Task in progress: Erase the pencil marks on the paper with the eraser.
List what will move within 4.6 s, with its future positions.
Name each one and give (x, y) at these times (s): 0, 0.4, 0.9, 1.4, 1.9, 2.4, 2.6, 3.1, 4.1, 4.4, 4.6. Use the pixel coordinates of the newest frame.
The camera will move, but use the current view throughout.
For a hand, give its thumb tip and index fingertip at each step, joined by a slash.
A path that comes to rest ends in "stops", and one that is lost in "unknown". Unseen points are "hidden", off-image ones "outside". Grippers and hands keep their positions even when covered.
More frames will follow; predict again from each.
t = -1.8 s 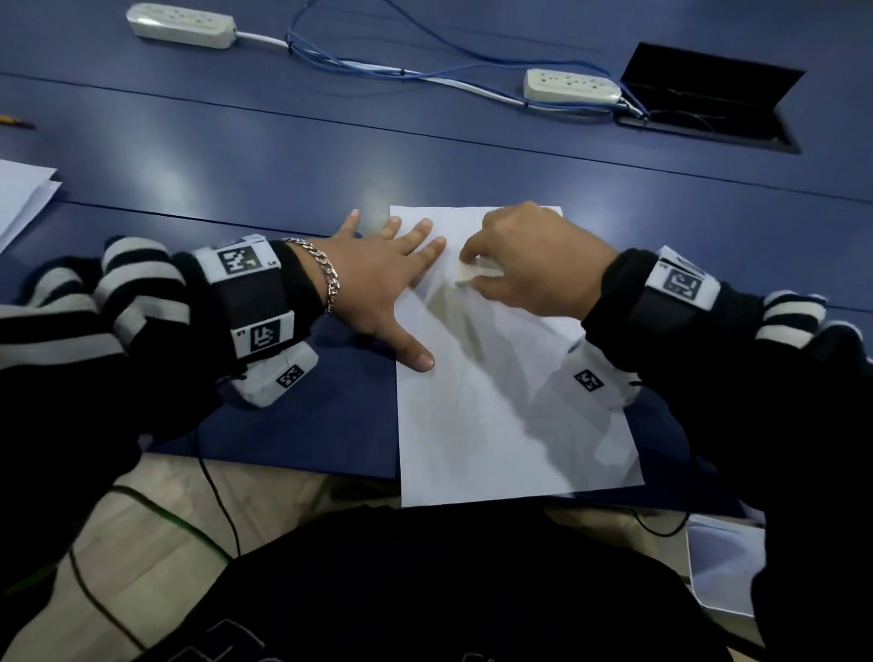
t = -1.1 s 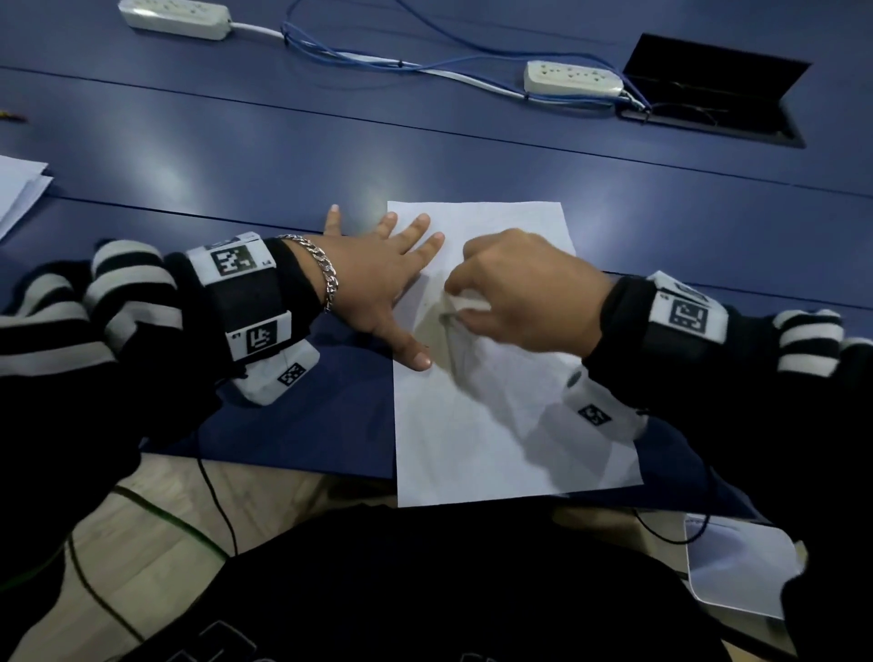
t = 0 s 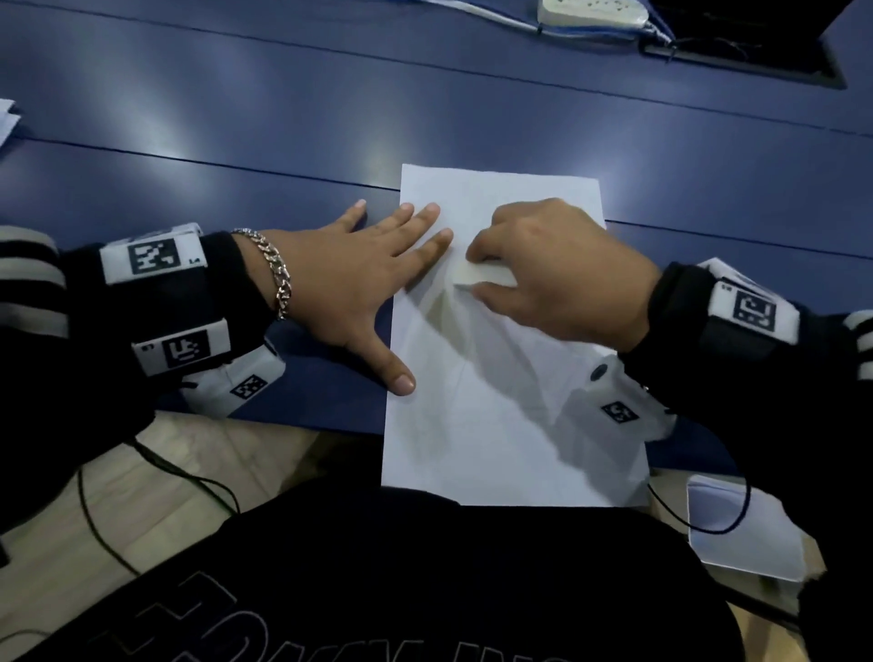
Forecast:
white rectangular eraser: (486, 274) (469, 321) (518, 288) (484, 305) (462, 323) (463, 316) (461, 349) (458, 325) (526, 283) (503, 309) (511, 276)
left hand: (413, 387)/(444, 228) (414, 386)/(441, 227) (423, 357)/(453, 210) (413, 408)/(440, 242) (414, 418)/(438, 242) (412, 422)/(439, 241) (411, 422)/(436, 239) (413, 422)/(438, 241) (424, 410)/(458, 244) stops
right hand: (469, 291)/(480, 274) (454, 335)/(473, 323) (499, 300)/(499, 278) (467, 319)/(469, 299) (444, 337)/(471, 329) (440, 336)/(469, 328) (433, 366)/(455, 362) (444, 339)/(469, 327) (504, 292)/(503, 270) (489, 322)/(497, 312) (493, 297)/(496, 279)

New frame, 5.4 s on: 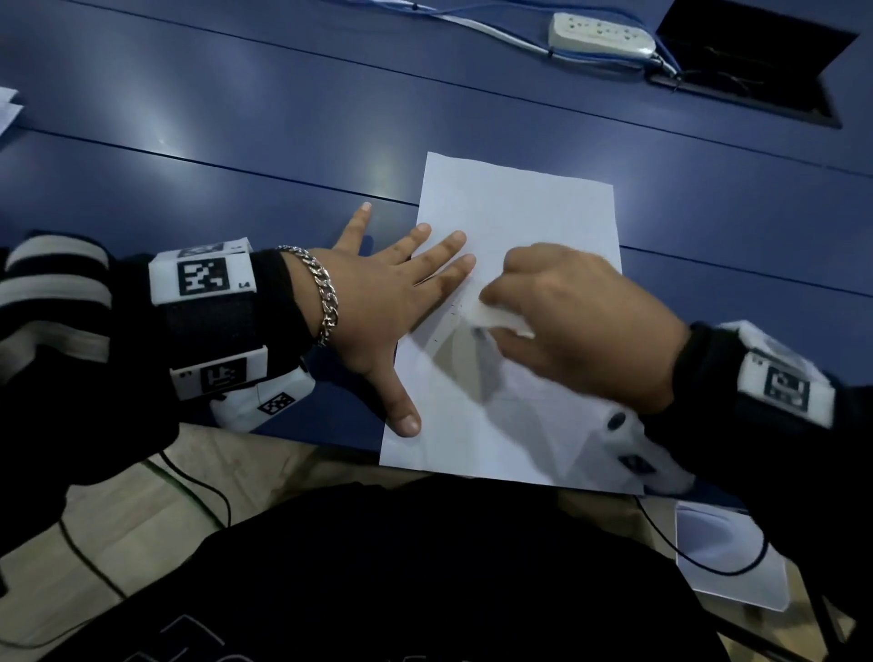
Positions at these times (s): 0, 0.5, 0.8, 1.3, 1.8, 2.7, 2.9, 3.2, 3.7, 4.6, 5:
white sheet of paper: (517, 313) (517, 313) (517, 313) (498, 275) (448, 298) (449, 295) (441, 310) (432, 332) (430, 332) (430, 332) (433, 304)
white rectangular eraser: (505, 319) (482, 382) (494, 352) (563, 403) (575, 371) (574, 343) (589, 369) (559, 385) (539, 418) (572, 327) (589, 326)
left hand: (417, 435)/(463, 254) (416, 435)/(462, 253) (417, 436)/(463, 252) (479, 394)/(490, 256) (491, 393)/(531, 283) (491, 412)/(525, 281) (487, 413)/(518, 294) (476, 431)/(526, 278) (471, 440)/(521, 274) (470, 440)/(521, 278) (457, 414)/(537, 280)
right hand: (490, 331)/(504, 321) (470, 402)/(482, 394) (476, 362)/(491, 352) (547, 417)/(540, 397) (558, 389)/(544, 356) (556, 365)/(550, 343) (565, 392)/(560, 364) (540, 405)/(529, 379) (526, 441)/(520, 426) (550, 338)/(561, 325) (570, 336)/(567, 317)

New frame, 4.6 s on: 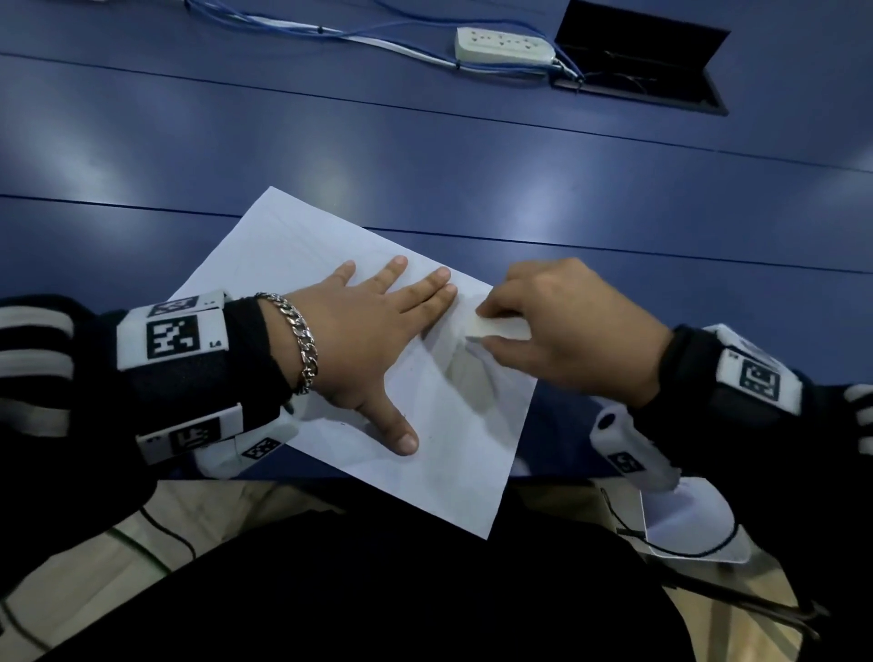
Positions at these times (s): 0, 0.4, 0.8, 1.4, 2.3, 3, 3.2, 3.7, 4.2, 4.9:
white sheet of paper: (360, 352) (362, 322) (359, 323) (359, 323) (367, 310) (368, 313) (368, 313) (368, 313) (376, 320) (384, 316)
white rectangular eraser: (498, 328) (515, 325) (485, 349) (483, 357) (479, 386) (474, 415) (484, 377) (463, 434) (527, 347) (548, 361)
left hand: (412, 452)/(448, 286) (397, 428)/(463, 286) (397, 434)/(459, 275) (402, 432)/(457, 276) (401, 431)/(453, 287) (398, 435)/(453, 287) (397, 436)/(455, 288) (399, 435)/(455, 287) (398, 436)/(460, 275) (339, 336)/(298, 243)
right hand: (477, 341)/(489, 327) (497, 337)/(495, 318) (468, 364)/(482, 354) (466, 374)/(480, 361) (466, 404)/(471, 387) (465, 433)/(468, 419) (467, 398)/(468, 378) (456, 444)/(464, 439) (511, 360)/(501, 332) (539, 378)/(526, 358)

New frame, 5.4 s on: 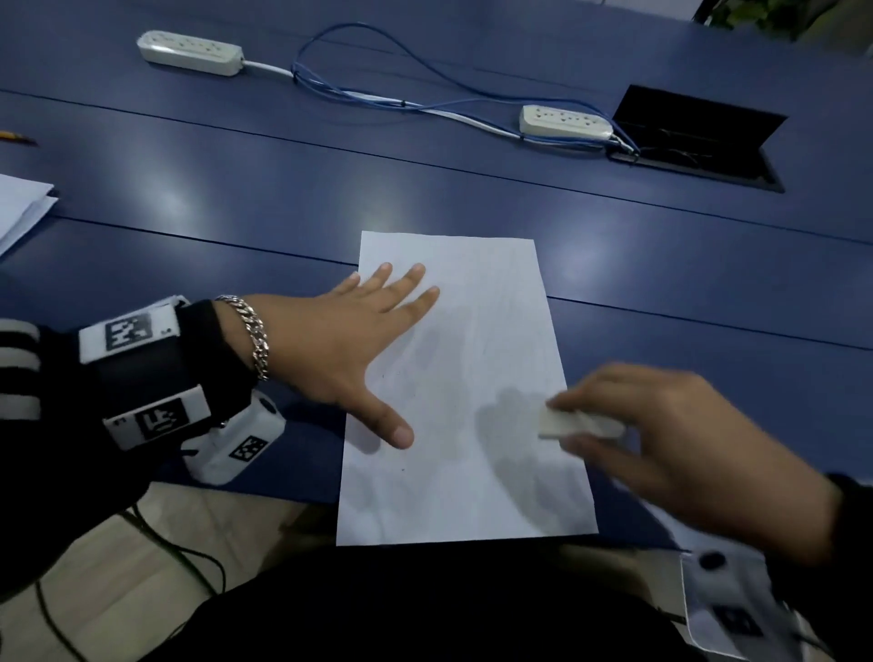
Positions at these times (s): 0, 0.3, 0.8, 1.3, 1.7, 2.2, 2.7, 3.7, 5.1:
white sheet of paper: (457, 373) (457, 372) (457, 372) (457, 372) (455, 394) (460, 415) (460, 416) (454, 423) (459, 427)
white rectangular eraser: (580, 424) (494, 378) (495, 359) (499, 431) (551, 365) (518, 359) (515, 359) (521, 318) (536, 339)
left hand: (410, 437)/(435, 289) (439, 459)/(465, 307) (439, 464)/(462, 306) (441, 469)/(462, 304) (440, 473)/(467, 319) (452, 459)/(478, 307) (451, 460)/(476, 306) (463, 418)/(475, 279) (470, 414)/(481, 284)
right hand: (563, 446)/(554, 419) (478, 391)/(483, 377) (472, 373)/(486, 362) (476, 444)/(484, 434) (535, 378)/(532, 353) (495, 374)/(498, 351) (497, 377)/(502, 360) (508, 329)/(499, 308) (524, 353)/(517, 332)

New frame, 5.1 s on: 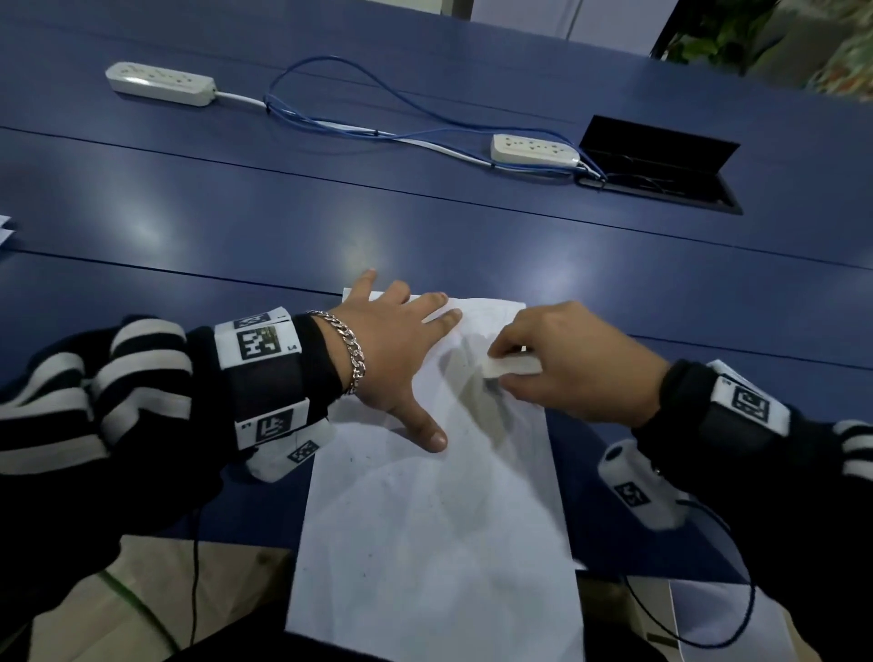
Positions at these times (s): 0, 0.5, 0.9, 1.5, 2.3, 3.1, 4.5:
white sheet of paper: (436, 457) (513, 440) (514, 443) (514, 443) (542, 466) (533, 476) (533, 476)
white rectangular eraser: (511, 364) (522, 316) (486, 329) (497, 324) (533, 371) (441, 362) (446, 352)
left hand: (447, 444)/(456, 310) (452, 368)/(470, 291) (450, 379)/(472, 283) (451, 378)/(470, 283) (421, 410)/(426, 324) (409, 439)/(434, 303) (416, 419)/(433, 312)
right hand: (500, 379)/(493, 357) (517, 330)/(500, 313) (475, 342)/(469, 324) (486, 337)/(475, 319) (526, 385)/(507, 370) (430, 379)/(430, 368) (434, 365)/(430, 352)

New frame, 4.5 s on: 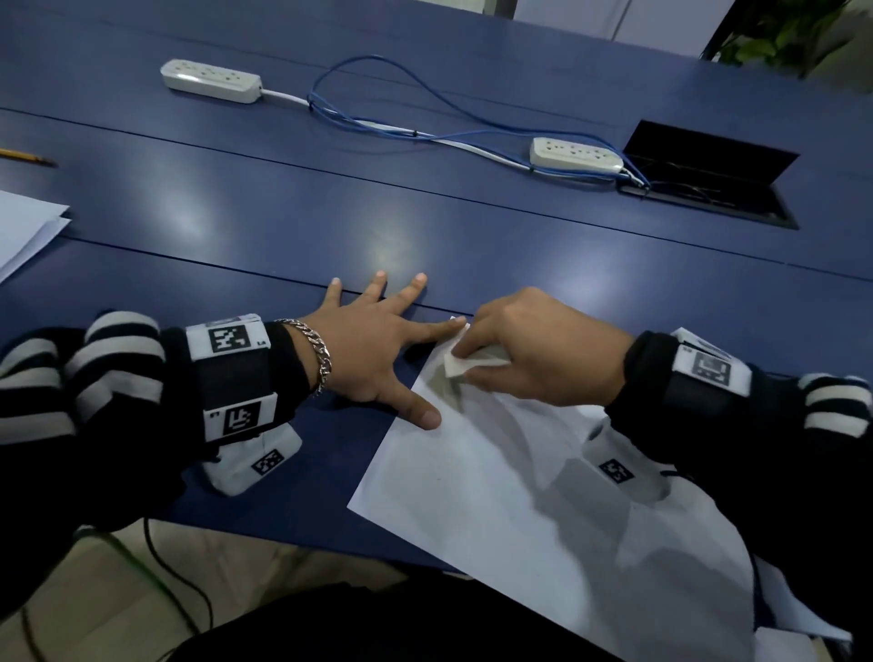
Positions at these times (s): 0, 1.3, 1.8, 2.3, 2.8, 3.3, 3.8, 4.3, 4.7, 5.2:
white sheet of paper: (566, 498) (435, 426) (429, 429) (429, 429) (429, 429) (429, 429) (429, 429) (429, 429) (433, 442) (433, 437)
white rectangular eraser: (476, 360) (558, 418) (517, 352) (511, 360) (523, 345) (573, 309) (540, 337) (551, 318) (611, 275) (606, 375)
left hand: (442, 426)/(464, 318) (481, 429)/(494, 307) (476, 445)/(491, 298) (488, 435)/(505, 307) (490, 436)/(505, 302) (486, 437)/(501, 305) (511, 422)/(508, 298) (508, 424)/(506, 297) (519, 403)/(500, 278) (402, 375)/(449, 312)
right hand: (464, 373)/(460, 359) (538, 430)/(544, 413) (506, 362)/(517, 354) (498, 371)/(501, 356) (508, 353)/(518, 344) (555, 318)/(563, 307) (524, 348)/(526, 332) (536, 330)/(535, 317) (593, 279)/(598, 270) (586, 383)/(581, 365)

